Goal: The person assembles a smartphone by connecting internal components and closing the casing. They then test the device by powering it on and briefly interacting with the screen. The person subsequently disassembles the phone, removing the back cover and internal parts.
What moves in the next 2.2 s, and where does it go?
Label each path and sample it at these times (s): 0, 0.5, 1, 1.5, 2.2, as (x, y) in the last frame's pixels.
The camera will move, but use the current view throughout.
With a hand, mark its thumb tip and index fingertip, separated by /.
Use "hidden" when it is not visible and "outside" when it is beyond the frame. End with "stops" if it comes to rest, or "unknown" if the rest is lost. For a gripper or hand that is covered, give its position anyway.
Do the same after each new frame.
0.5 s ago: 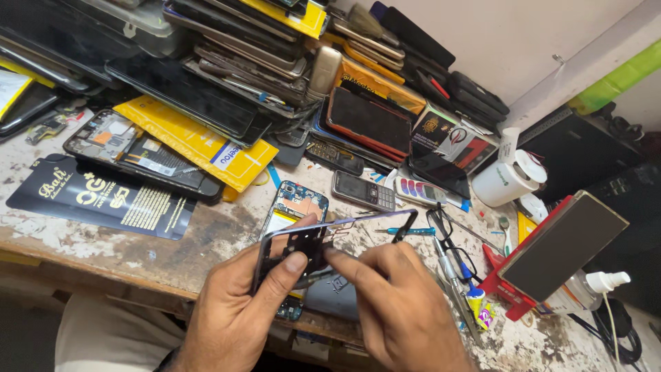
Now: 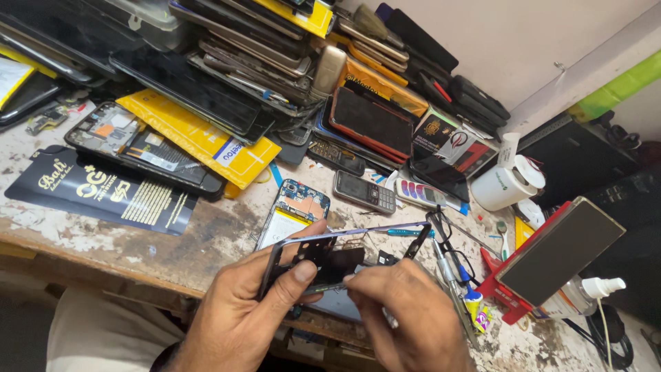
black phone mid-frame with purple edge: (339, 262) (345, 269) (353, 264) (365, 267) (373, 269)
left hand: (306, 272)/(322, 237) (317, 279)/(332, 242) (314, 267)/(342, 254) (327, 271)/(352, 260) (340, 268)/(364, 251)
right hand: (357, 295)/(356, 278) (353, 300)/(350, 290) (354, 296)/(360, 290) (363, 302)/(366, 297) (374, 306)/(374, 293)

